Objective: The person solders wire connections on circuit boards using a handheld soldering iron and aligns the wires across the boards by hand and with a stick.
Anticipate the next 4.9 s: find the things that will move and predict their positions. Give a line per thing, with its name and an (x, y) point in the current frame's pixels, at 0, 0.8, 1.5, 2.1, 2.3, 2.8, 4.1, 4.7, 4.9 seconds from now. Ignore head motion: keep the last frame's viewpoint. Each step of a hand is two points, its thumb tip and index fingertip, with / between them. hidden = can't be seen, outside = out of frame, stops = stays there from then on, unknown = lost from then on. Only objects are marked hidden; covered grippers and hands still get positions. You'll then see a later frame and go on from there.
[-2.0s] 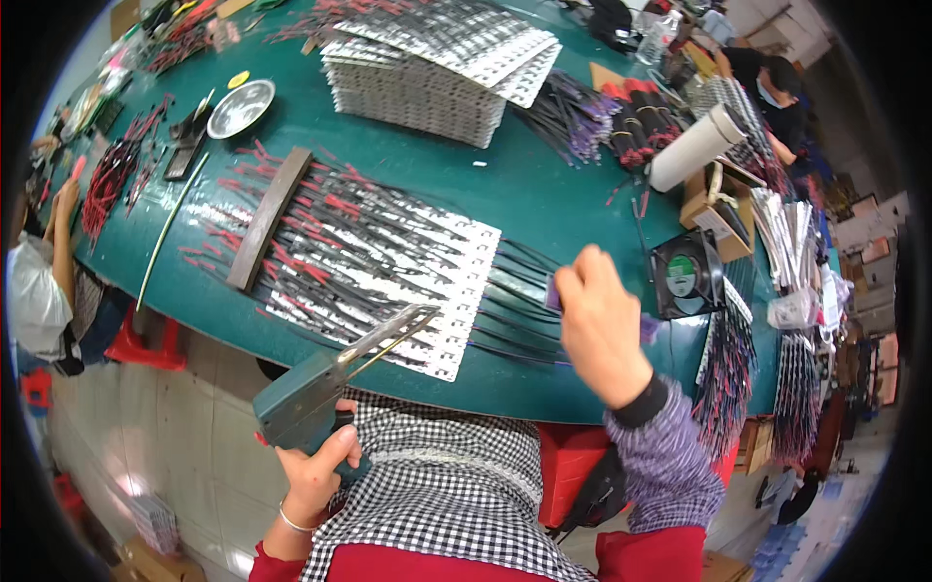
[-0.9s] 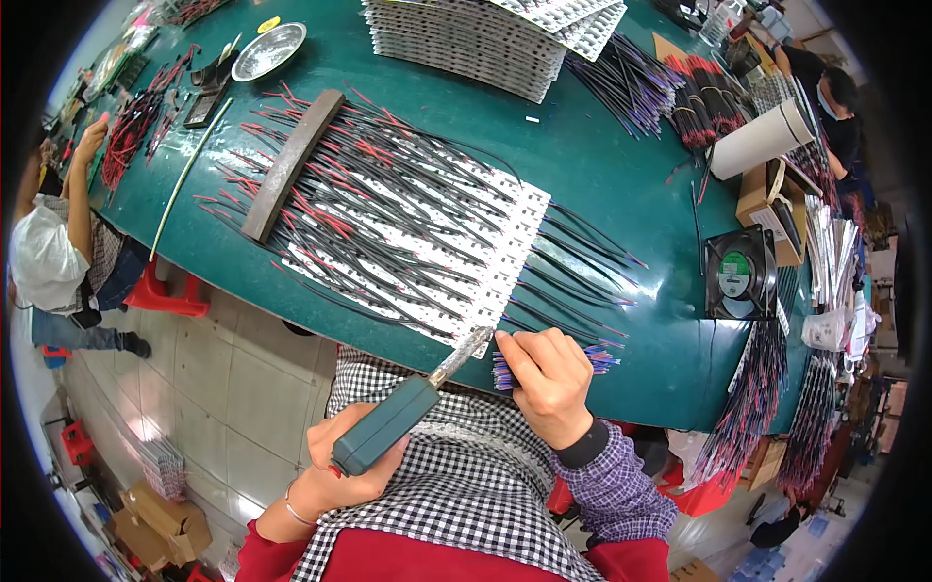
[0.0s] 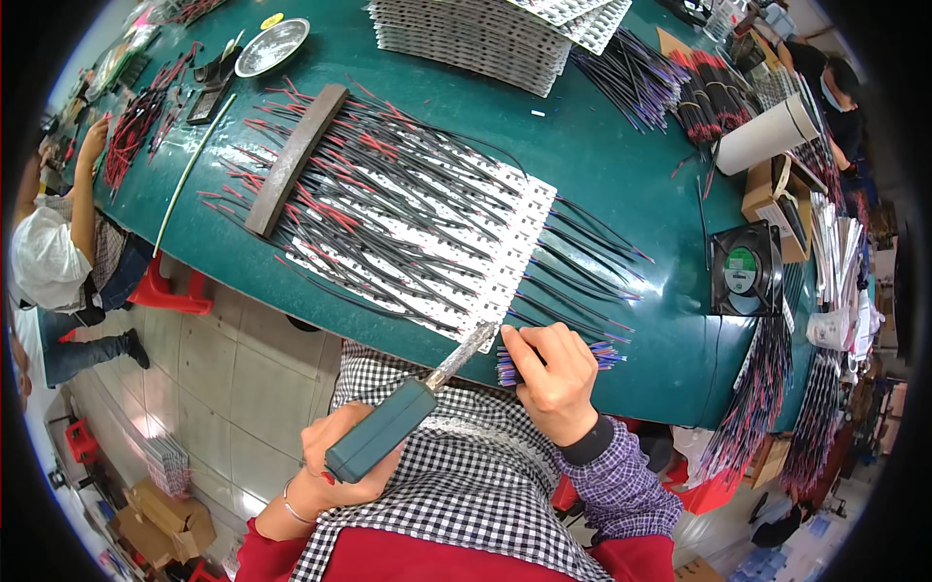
teal soldering gun: (390, 422) (407, 423) (372, 424) (382, 428) (387, 429) (397, 430) (393, 434) (272, 385) (365, 420)
left hand: (394, 440)/(387, 422) (404, 446)/(396, 426) (389, 443)/(381, 423) (395, 448)/(389, 432) (397, 452)/(387, 427) (397, 449)/(387, 434) (398, 452)/(388, 433) (313, 402)/(297, 371) (379, 438)/(371, 416)
right hand: (528, 367)/(508, 328) (521, 363)/(506, 331) (518, 363)/(504, 323) (512, 370)/(503, 341) stops

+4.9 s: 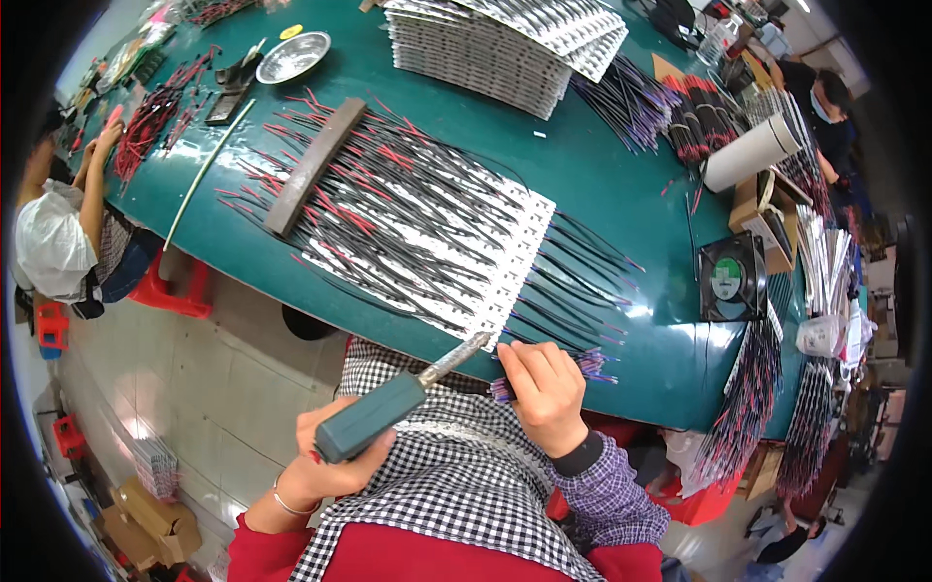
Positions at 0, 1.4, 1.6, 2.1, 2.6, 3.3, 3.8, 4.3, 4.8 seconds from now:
teal soldering gun: (380, 409) (206, 277) (216, 221) (238, 174) stops
thin pale stick: (202, 170) (202, 170) (202, 170) (202, 170) (209, 167) (388, 389) (400, 393) (412, 372) (421, 352)
bunch of purple-tipped black wires: (549, 377) (549, 379) (569, 399) (622, 198) (595, 199) (594, 195) (592, 195) (593, 197) (589, 203)
left hand: (387, 435)/(380, 412) (244, 312)/(251, 291) (234, 239)/(250, 233) (257, 200)/(253, 214) (219, 181)/(203, 182) (337, 446)/(341, 430) (351, 450)/(365, 441) (378, 416)/(393, 413) (389, 391)/(403, 396)
right hand: (511, 373)/(507, 345) (515, 378)/(508, 350) (553, 373)/(550, 352) (602, 188)/(610, 183) (577, 189)/(575, 174) (572, 180)/(571, 165) (570, 182)/(567, 163) (570, 183)/(566, 163) (566, 191)/(559, 167)

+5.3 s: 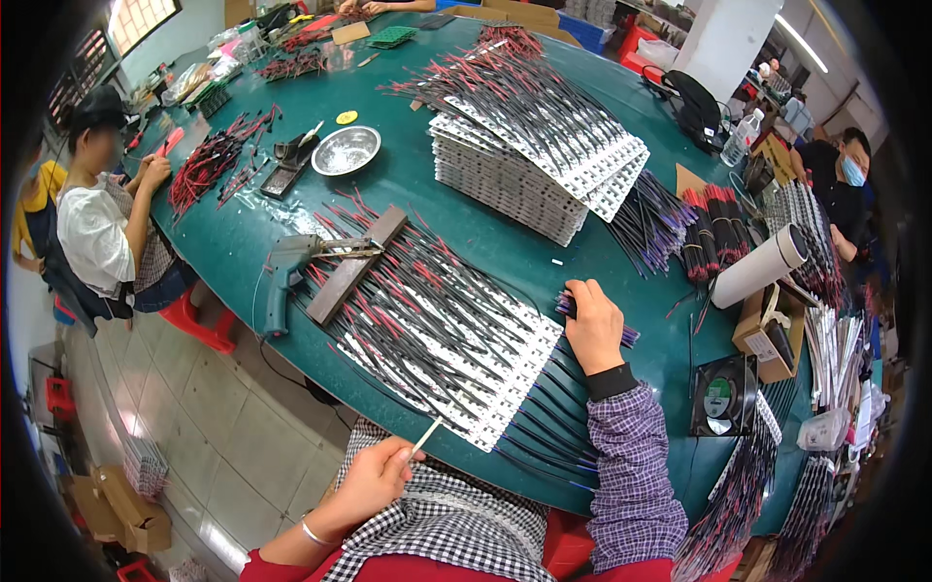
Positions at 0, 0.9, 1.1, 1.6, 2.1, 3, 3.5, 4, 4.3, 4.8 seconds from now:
thin pale stick: (430, 432) (436, 435) (438, 430) (528, 350) (569, 388) (561, 422) (631, 407) (465, 298) (459, 304) (435, 288)
bunch of purple-tipped black wires: (596, 320) (594, 322) (593, 320) (602, 324) (679, 309) (588, 336) (575, 344) (581, 347) stops
left hand: (408, 451)/(421, 461) (420, 469)/(430, 429) (423, 446)/(436, 416) (465, 434)/(484, 401) (496, 469)/(522, 426) (516, 481)/(528, 442) (441, 487)/(478, 465) (416, 377)/(431, 342) (406, 371)/(415, 343) (393, 356)/(404, 331)
right hand: (573, 308)/(571, 288) (572, 310)/(568, 291) (569, 308)/(565, 289) (578, 309)/(573, 292) (665, 306)/(664, 297) (581, 324)/(571, 308) (562, 324)/(560, 312) (561, 324)/(563, 317) (567, 324)/(569, 313) (564, 321)/(568, 310)

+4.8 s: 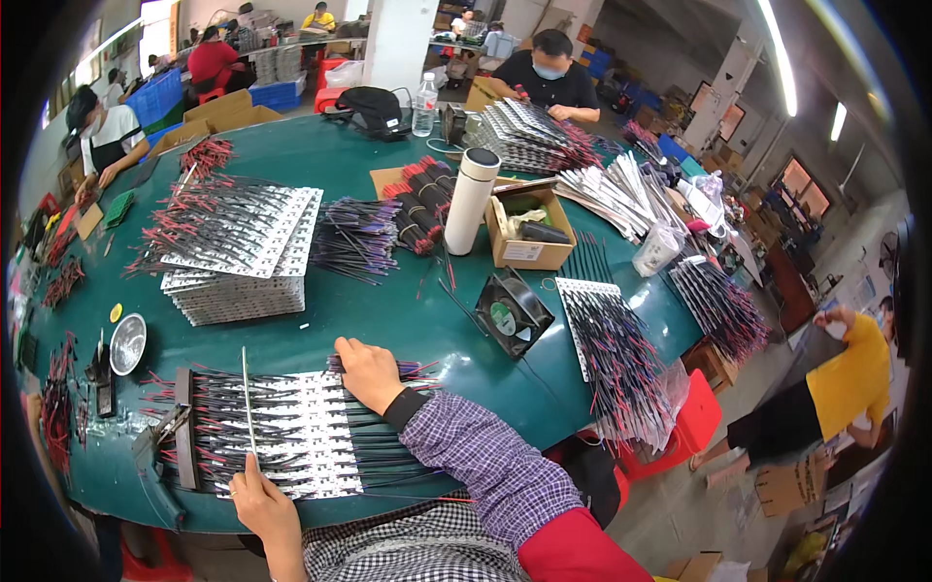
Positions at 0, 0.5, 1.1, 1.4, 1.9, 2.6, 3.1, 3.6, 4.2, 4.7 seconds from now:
teal soldering gun: (150, 448) (150, 448) (150, 448) (153, 456) (154, 458) (102, 480) (212, 485) (272, 444) stops
thin pale stick: (248, 407) (257, 398) (273, 431) stops
bunch of purple-tipped black wires: (382, 371) (386, 366) (427, 310) (387, 316) (383, 334) (386, 377) (380, 379) (378, 382) (379, 382) (383, 373)
left hand: (259, 477)/(250, 454) (266, 474)/(253, 450) (159, 484)/(136, 467) (163, 477)/(146, 471) (181, 488)/(162, 487) (151, 512)/(135, 490) (259, 515)/(223, 480) (305, 473)/(285, 457) stops
right hand: (350, 361)/(345, 351) (350, 359)/(344, 348) (383, 317)/(377, 310) (367, 351)/(371, 343) (361, 367)/(364, 362) (353, 377)/(346, 371) (360, 386)/(332, 368) (354, 391)/(333, 379) (355, 392)/(333, 377) (366, 384)/(337, 371)

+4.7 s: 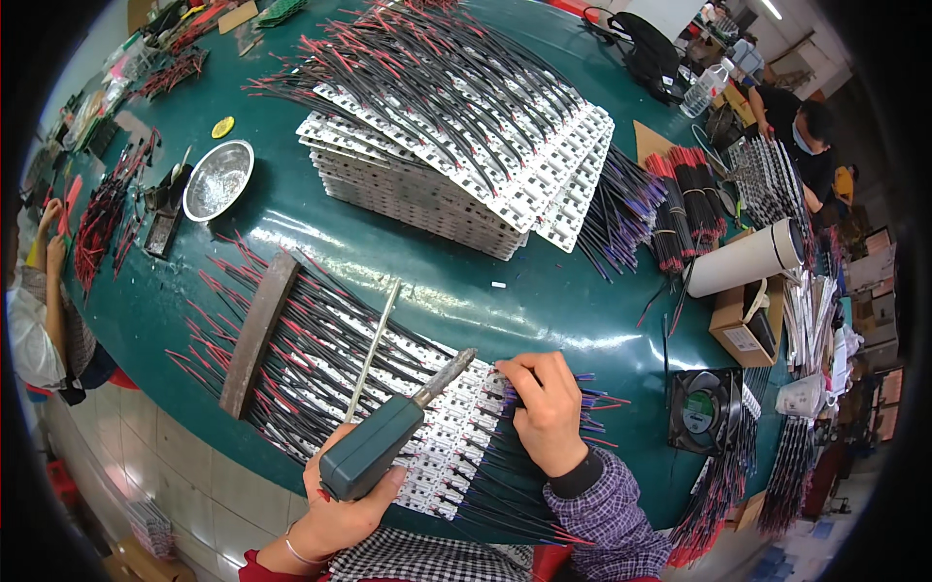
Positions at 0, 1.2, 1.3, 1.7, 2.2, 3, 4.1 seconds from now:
teal soldering gun: (380, 439) (386, 446) (393, 448) (404, 445) (402, 448) (406, 454) (386, 452)
left hand: (401, 476)/(385, 443) (400, 479)/(389, 452) (404, 478)/(395, 454) (410, 478)/(402, 457) (408, 480)/(401, 462) (408, 480)/(401, 463) (399, 482)/(392, 460)
right hand: (525, 391)/(505, 365) (514, 396)/(498, 373) (512, 395)/(497, 373) (502, 398)/(495, 376) (508, 397)/(493, 375) (498, 398)/(495, 379) (507, 399)/(501, 380)

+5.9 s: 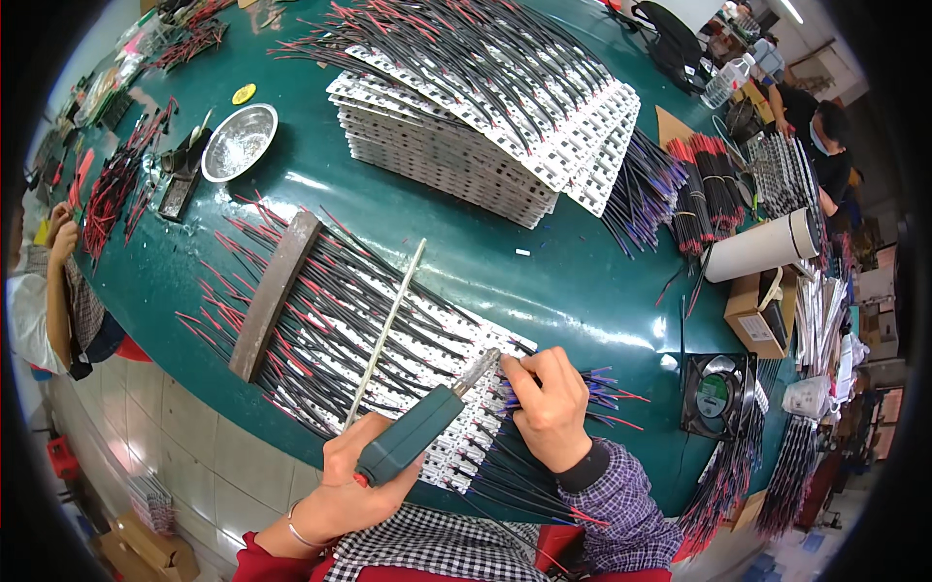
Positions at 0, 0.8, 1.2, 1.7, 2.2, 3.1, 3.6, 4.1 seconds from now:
teal soldering gun: (417, 429) (414, 433) (418, 433) (423, 433) (383, 437) (353, 436) (388, 441) (404, 441)
bunch of purple-tipped black wires: (564, 391) (564, 391) (563, 389) (565, 388) (567, 393) (560, 407) (557, 408) (553, 412)
left hand: (417, 458)/(409, 442) (412, 463)/(407, 443) (413, 465)/(405, 446) (414, 467)/(405, 448) (401, 471)/(393, 444) (379, 467)/(369, 439) (397, 475)/(390, 448) (406, 472)/(401, 454)
right hand: (529, 392)/(510, 359) (523, 386)/(511, 362) (517, 383)/(509, 362) (516, 383)/(510, 362) (531, 388)/(518, 363) (523, 396)/(506, 356) (525, 405)/(505, 374) (507, 401)/(504, 376)

